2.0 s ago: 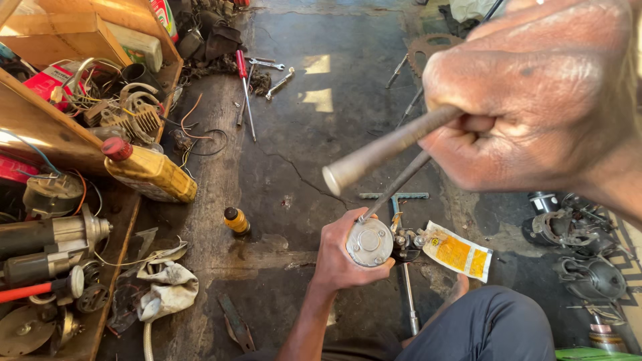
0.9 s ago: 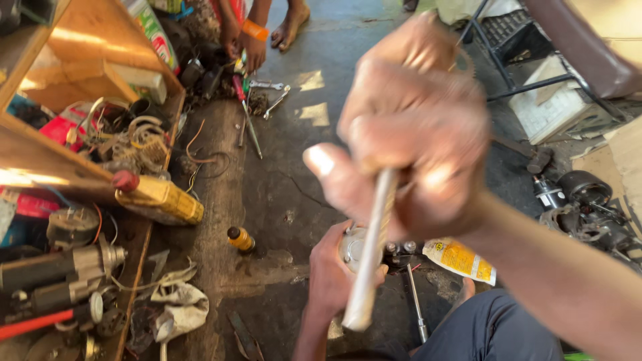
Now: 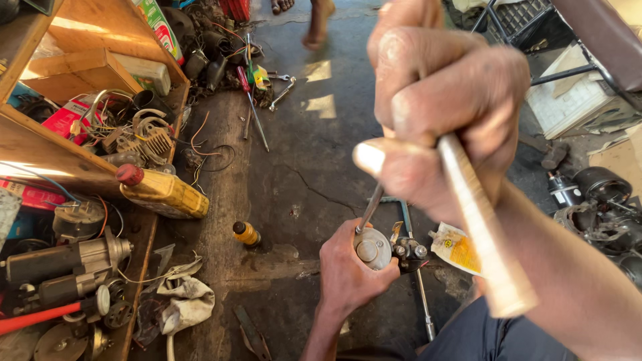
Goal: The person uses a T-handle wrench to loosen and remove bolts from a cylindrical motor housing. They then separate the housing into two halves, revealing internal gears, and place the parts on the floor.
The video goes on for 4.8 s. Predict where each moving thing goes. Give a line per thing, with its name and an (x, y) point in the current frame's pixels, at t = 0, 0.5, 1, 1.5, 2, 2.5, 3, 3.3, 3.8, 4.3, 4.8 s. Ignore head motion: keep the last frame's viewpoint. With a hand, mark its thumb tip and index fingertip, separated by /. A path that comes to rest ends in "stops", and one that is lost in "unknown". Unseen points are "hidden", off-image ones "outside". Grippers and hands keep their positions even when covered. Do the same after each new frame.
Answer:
steel T-handle socket wrench: (449, 155) (393, 169) (452, 136) (457, 136) (442, 134) (449, 131) (437, 146) (449, 153) (440, 151) (427, 159) (438, 119)
left hand: (392, 259)/(368, 227) (393, 260)/(371, 227) (405, 277)/(381, 218) (402, 274)/(380, 219) (404, 273)/(376, 220) (405, 274)/(371, 221) (402, 271)/(373, 220) (405, 273)/(378, 214) stops
right hand: (363, 155)/(420, 167) (549, 86)/(420, 138) (530, 88)/(475, 119) (507, 64)/(413, 143) (435, 156)/(425, 150) (476, 93)/(442, 82) (476, 91)/(398, 144) (519, 134)/(430, 148) (488, 120)/(439, 100) (450, 135)/(446, 134) (424, 125)/(430, 133)

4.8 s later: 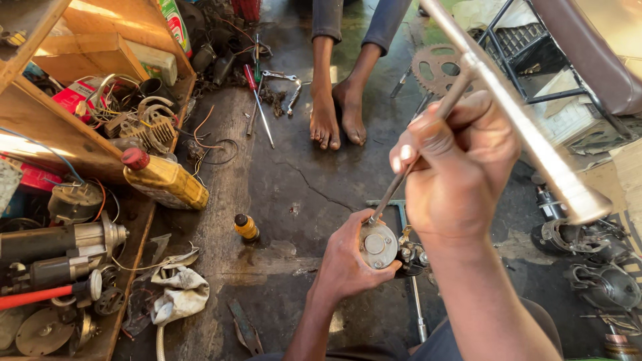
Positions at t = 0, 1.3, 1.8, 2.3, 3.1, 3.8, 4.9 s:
steel T-handle socket wrench: (443, 110) (472, 148) (479, 169) (509, 227) (504, 191) (425, 220) (483, 225)
left hand: (398, 267)/(375, 211) (398, 264)/(383, 218) (407, 266)/(382, 219) (405, 267)/(383, 219) (410, 262)/(385, 219) (409, 253)/(379, 216) (411, 256)/(380, 220)
right hand: (431, 114)/(435, 124) (482, 141)/(449, 171) (485, 169)/(454, 191) (483, 223)/(637, 209) (493, 184)/(585, 190) (393, 156)/(451, 134) (418, 198)/(495, 208)

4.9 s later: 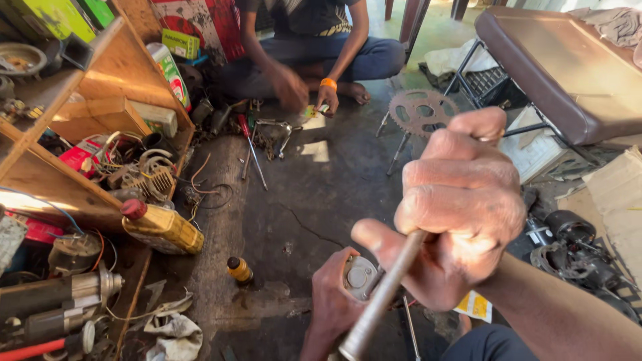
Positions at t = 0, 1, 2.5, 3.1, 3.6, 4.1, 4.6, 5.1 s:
steel T-handle socket wrench: (406, 256) (397, 272) (354, 315) (415, 262) (409, 305) (405, 250) (445, 341) outside
left hand: (390, 287)/(359, 253) (378, 296)/(363, 255) (381, 301)/(369, 255) (381, 299)/(367, 253) (381, 299)/(366, 253) (382, 298)/(368, 252) (385, 298)/(368, 250) (382, 306)/(368, 244)
right hand: (356, 235)/(416, 241) (536, 228)/(469, 255) (530, 262)/(403, 249) (511, 220)/(427, 256) (456, 311)/(485, 202) (433, 236)/(396, 224) (510, 348)/(468, 341) outside

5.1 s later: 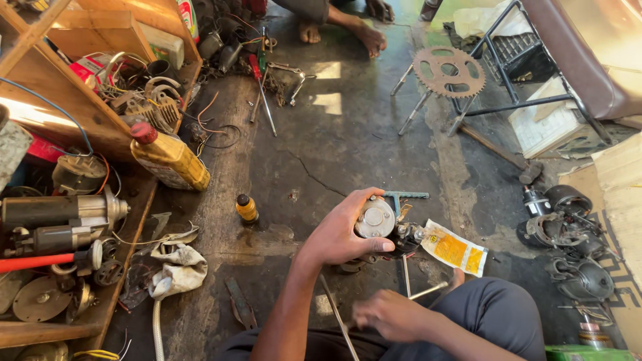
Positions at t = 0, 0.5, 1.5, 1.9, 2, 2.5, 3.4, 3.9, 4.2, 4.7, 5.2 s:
steel T-handle socket wrench: (339, 321) (348, 313) (365, 298) stops
left hand: (390, 250)/(380, 192) (375, 245)/(386, 233) (389, 245)/(370, 215) (348, 209)/(361, 209) (343, 208)/(352, 208) (365, 227)/(357, 187) (367, 227)/(361, 189) (366, 228)/(361, 191) (365, 228)/(360, 191) stops
right hand: (371, 321)/(362, 321) (319, 291)/(311, 285) (374, 271)/(380, 262) (376, 237)/(386, 227) (388, 238)/(379, 230) (393, 238)/(377, 223) (382, 238)/(385, 227) (388, 239)/(381, 220) (374, 243)/(387, 228) (369, 232)/(384, 225) (371, 233)/(383, 221)

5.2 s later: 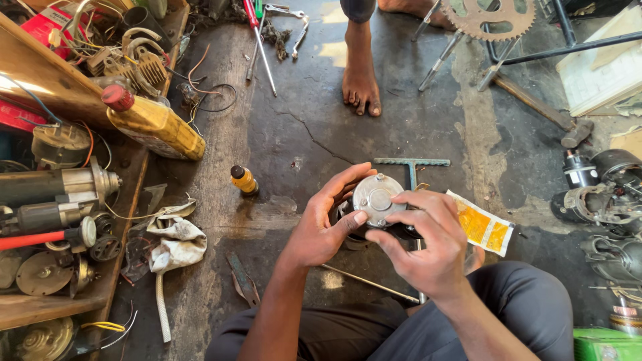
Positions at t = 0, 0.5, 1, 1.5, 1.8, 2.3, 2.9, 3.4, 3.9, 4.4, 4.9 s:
right hand: (377, 227)/(392, 214) (376, 223)/(401, 202) (389, 223)/(408, 198) (381, 227)/(412, 197) (381, 223)/(397, 204) (386, 234)/(388, 188) (387, 235)/(386, 205) (385, 226)/(383, 202) (392, 230)/(387, 198) (385, 231)/(392, 191) (377, 230)/(391, 188)

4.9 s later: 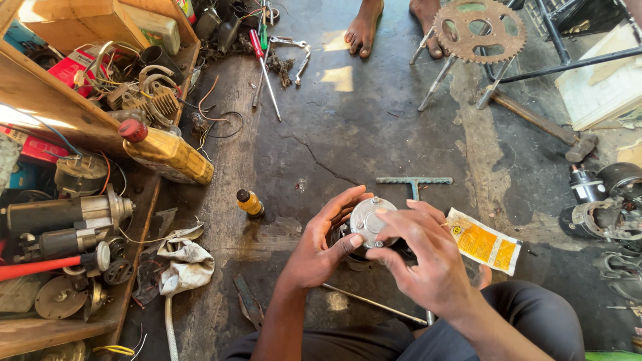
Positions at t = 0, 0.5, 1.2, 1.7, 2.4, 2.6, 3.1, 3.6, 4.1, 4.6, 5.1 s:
right hand: (372, 252)/(382, 212) (376, 250)/(382, 218) (385, 245)/(378, 225) (378, 252)/(375, 243) (384, 199)/(379, 190) (377, 205)/(378, 197) (374, 202)/(377, 191) (376, 207)/(376, 200) (376, 206)/(380, 188) (384, 212)/(373, 196) (372, 205)/(374, 199)

